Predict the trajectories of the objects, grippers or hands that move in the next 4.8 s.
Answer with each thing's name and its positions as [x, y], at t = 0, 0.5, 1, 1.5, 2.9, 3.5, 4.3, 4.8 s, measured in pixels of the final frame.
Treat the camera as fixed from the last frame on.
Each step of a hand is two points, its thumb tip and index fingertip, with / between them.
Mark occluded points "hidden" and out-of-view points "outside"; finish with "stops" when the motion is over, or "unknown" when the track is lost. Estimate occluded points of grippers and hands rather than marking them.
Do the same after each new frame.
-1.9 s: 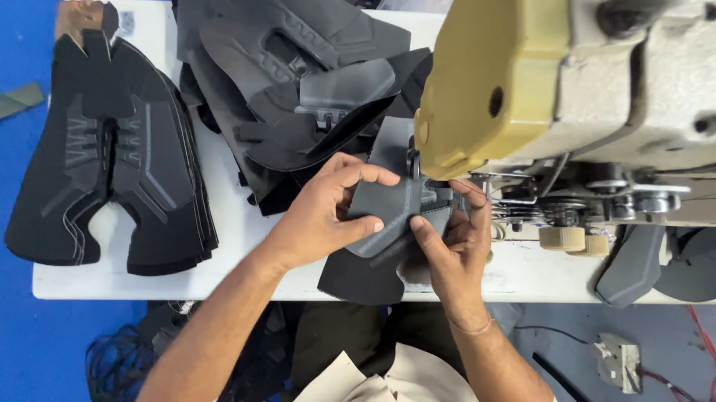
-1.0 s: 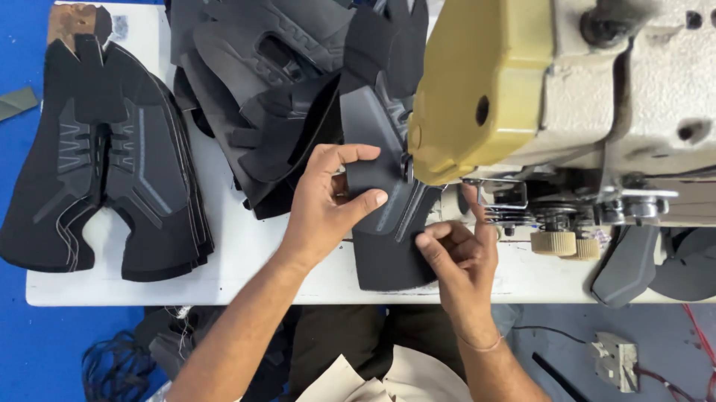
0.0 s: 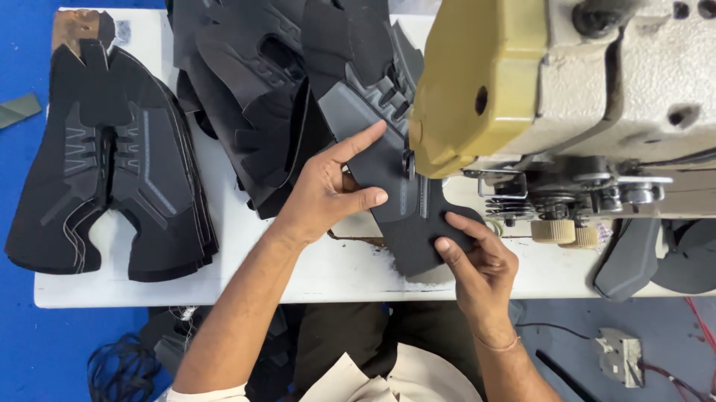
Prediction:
black shoe upper with grey panels: [383, 145] [367, 123] [336, 108] [318, 130] [352, 142] stops
black shoe upper: [107, 162] [107, 162] [107, 162] [107, 162] [107, 162] [107, 162] [295, 233] [355, 255]
grey side panel: [628, 260] [628, 260] [628, 260] [628, 260] [628, 260] [628, 260] [628, 260] [668, 250]
scissors with pale green handles: hidden hidden [444, 226] [444, 226] [368, 223] [441, 228] [454, 207] [454, 207]
left hand: [384, 196]/[381, 126] [385, 173]/[372, 109] [375, 184]/[361, 140] [379, 191]/[354, 156] [326, 214]/[321, 201] [170, 56]/[138, 22] unknown
right hand: [440, 243]/[449, 218] [450, 216]/[462, 196] [455, 204]/[470, 184] [473, 174]/[472, 174] [402, 245]/[405, 221] [469, 246]/[474, 226] [665, 261]/[702, 256] [683, 259]/[707, 267]

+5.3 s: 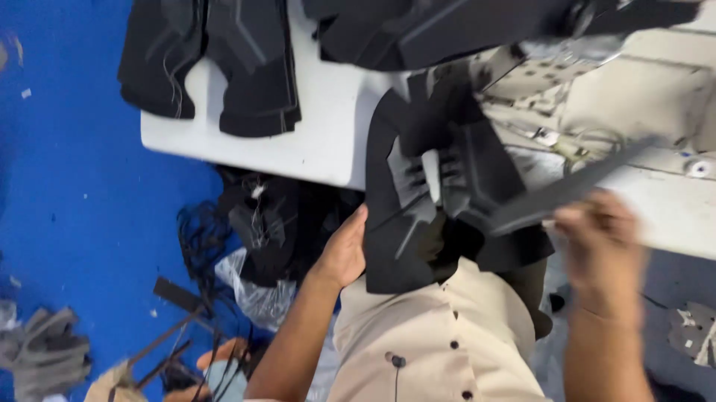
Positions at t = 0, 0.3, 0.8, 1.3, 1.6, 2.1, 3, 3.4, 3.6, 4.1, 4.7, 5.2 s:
black shoe upper: [442, 184] [434, 187] [430, 188] [425, 200] [422, 199] [437, 195] [496, 161] [472, 134] [475, 126] [523, 121] [516, 97] [509, 92]
grey side panel: [571, 188] [386, 210] [380, 205] [374, 210] [374, 213] [385, 220] [450, 152] [428, 122] [432, 121] [483, 124] [484, 89] [490, 84]
left hand: [363, 210]/[386, 206] [360, 226]/[382, 208] [381, 234]/[381, 206] [376, 242]/[376, 209] [375, 245]/[376, 213] [382, 252]/[385, 216] [482, 140]/[521, 101] [466, 103]/[516, 71] [468, 95]/[517, 60] [518, 90]/[529, 59] [492, 109]/[517, 60] [486, 116]/[522, 60]
right hand: [569, 214]/[587, 206] [409, 220]/[407, 210] [402, 220]/[402, 207] [406, 230]/[427, 177] [416, 233]/[434, 173] [413, 240]/[431, 174] [473, 192]/[517, 150] [448, 164]/[496, 130] [451, 153]/[504, 120] [526, 142]/[580, 95] [526, 111]/[585, 59] [530, 116]/[596, 58]

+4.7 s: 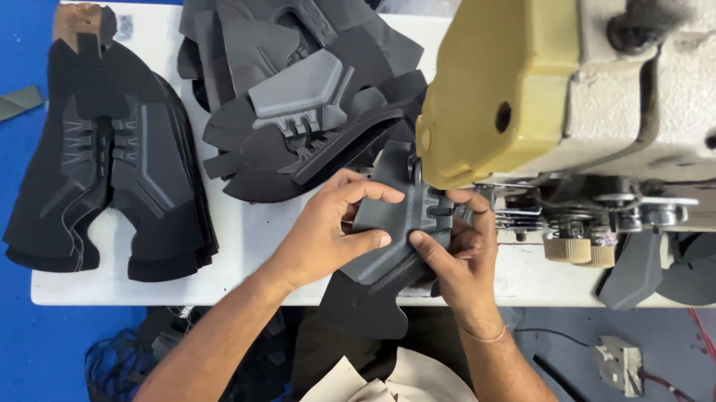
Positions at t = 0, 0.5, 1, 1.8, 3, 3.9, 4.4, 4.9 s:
black shoe upper with grey panels: [308, 125] [308, 125] [308, 125] [308, 125] [308, 125] [308, 125] [320, 219] [321, 219]
black shoe upper: [405, 226] [399, 220] [395, 194] [395, 170] [371, 144] [319, 155] [350, 143] [350, 143]
grey side panel: [380, 214] [385, 209] [381, 177] [379, 175] [360, 147] [344, 184] [368, 162] [368, 162]
scissors with pale green handles: [447, 240] [447, 240] [447, 240] [447, 240] [447, 240] [447, 240] [446, 248] [446, 256]
left hand: [387, 240]/[397, 200] [383, 247]/[402, 199] [381, 210]/[397, 159] [399, 207]/[381, 160] [387, 194]/[376, 124] [399, 211]/[356, 166] [346, 210]/[281, 196] [312, 220]/[254, 176]
right hand: [415, 235]/[451, 192] [420, 237]/[459, 188] [423, 210]/[456, 175] [433, 245]/[472, 194] [453, 220]/[468, 205] [479, 180]/[480, 169] [499, 256]/[492, 235] [446, 305]/[471, 270]

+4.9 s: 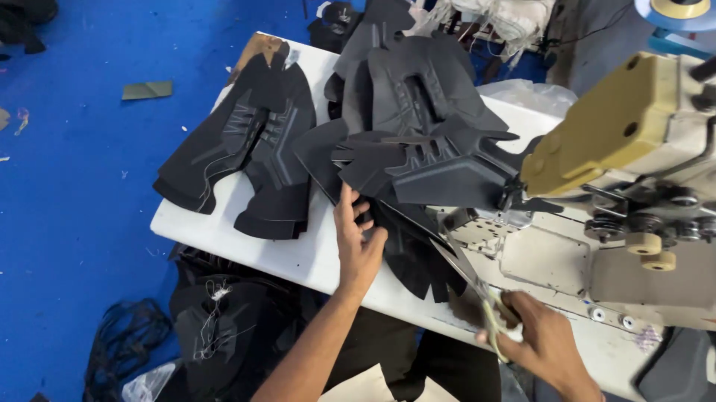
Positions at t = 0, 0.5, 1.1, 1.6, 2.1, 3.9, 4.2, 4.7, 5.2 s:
black shoe upper with grey panels: [392, 229] [383, 241] [398, 216] [382, 60] hidden hidden hidden hidden hidden
black shoe upper: [248, 151] [248, 151] [248, 151] [248, 151] [248, 151] [410, 301] [405, 318] [416, 304] [417, 300]
grey side panel: [675, 366] [675, 366] [675, 366] [675, 366] [675, 366] [677, 366] [688, 365] [505, 312] [373, 315]
scissors with pale green handles: [483, 293] [429, 241] [512, 306] [491, 302] [492, 273] [487, 258] stops
pile of black shoe uppers: [414, 89] [414, 89] [416, 87] [416, 56] hidden hidden hidden hidden hidden
left hand: [381, 230]/[348, 182] [364, 252]/[337, 197] [396, 207]/[359, 171] [360, 94]/[335, 78] [375, 235]/[373, 218] [367, 311]/[373, 297] [351, 315]/[360, 304] [354, 331]/[371, 312] [352, 337]/[370, 313]
right hand: [480, 334]/[504, 310] [454, 278]/[469, 257] [511, 338]/[519, 327] [515, 327]/[521, 306] [520, 303]/[521, 282] [680, 375]/[711, 383] [698, 377]/outside [522, 339]/[527, 335] [394, 329]/[396, 322]

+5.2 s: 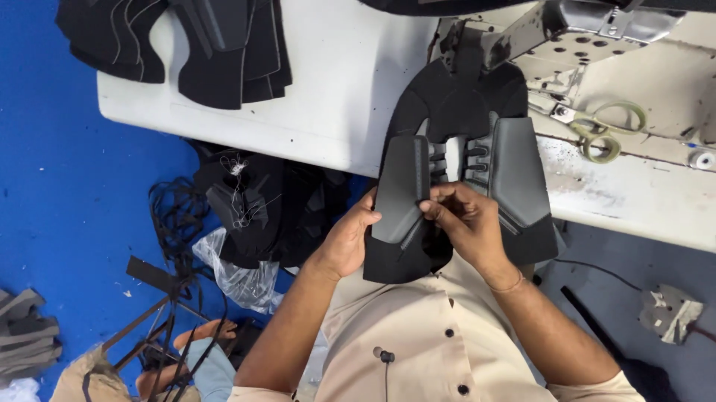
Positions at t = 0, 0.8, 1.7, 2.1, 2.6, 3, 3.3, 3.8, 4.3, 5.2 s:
black shoe upper: [456, 173] [460, 175] [472, 172] [469, 174] [470, 174] [467, 170] [468, 168] [479, 173] [497, 180] [547, 104]
grey side panel: [402, 190] [400, 183] [405, 183] [406, 183] [410, 185] [410, 184] [412, 186] [418, 193] [430, 200] [482, 115]
left hand: [377, 215]/[399, 187] [393, 217]/[402, 183] [405, 213]/[407, 187] [410, 213]/[409, 190] [411, 215]/[407, 195] [410, 215]/[403, 198] [411, 216]/[402, 201] [413, 203]/[394, 153] [447, 190]/[454, 176] [530, 109]/[569, 70]
right hand: [426, 205]/[429, 197] [468, 191]/[493, 138] [432, 205]/[463, 147] [452, 199]/[462, 157] [438, 206]/[463, 147] [445, 205]/[463, 150] [437, 211]/[464, 149] [442, 218]/[475, 157] [454, 229]/[492, 171] [500, 159]/[584, 110]

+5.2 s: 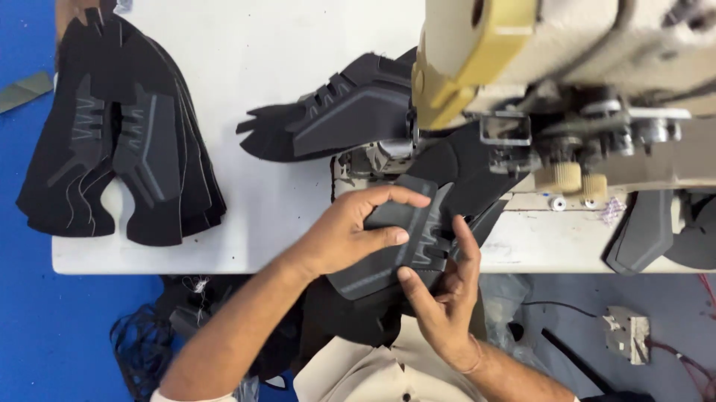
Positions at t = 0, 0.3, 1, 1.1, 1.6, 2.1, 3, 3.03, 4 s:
black shoe upper: [416, 237] [392, 211] [412, 219] [421, 214] [414, 203] [412, 190] [404, 175] [403, 173] [398, 133]
grey side panel: [380, 240] [353, 213] [380, 217] [391, 216] [388, 203] [390, 186] [392, 164] [392, 163] [390, 142]
left hand: [407, 241]/[426, 206] [380, 213]/[406, 180] [409, 202]/[423, 165] [420, 203]/[426, 168] [416, 190]/[416, 167] [412, 173]/[406, 153] [392, 193]/[407, 151] [393, 190]/[407, 148] [407, 171]/[391, 128]
right hand: [405, 274]/[457, 221] [375, 251]/[425, 198] [413, 239]/[465, 183] [425, 237]/[470, 180] [422, 227]/[471, 170] [426, 205]/[465, 148] [427, 190]/[476, 142] [427, 187]/[479, 138] [445, 205]/[487, 148]

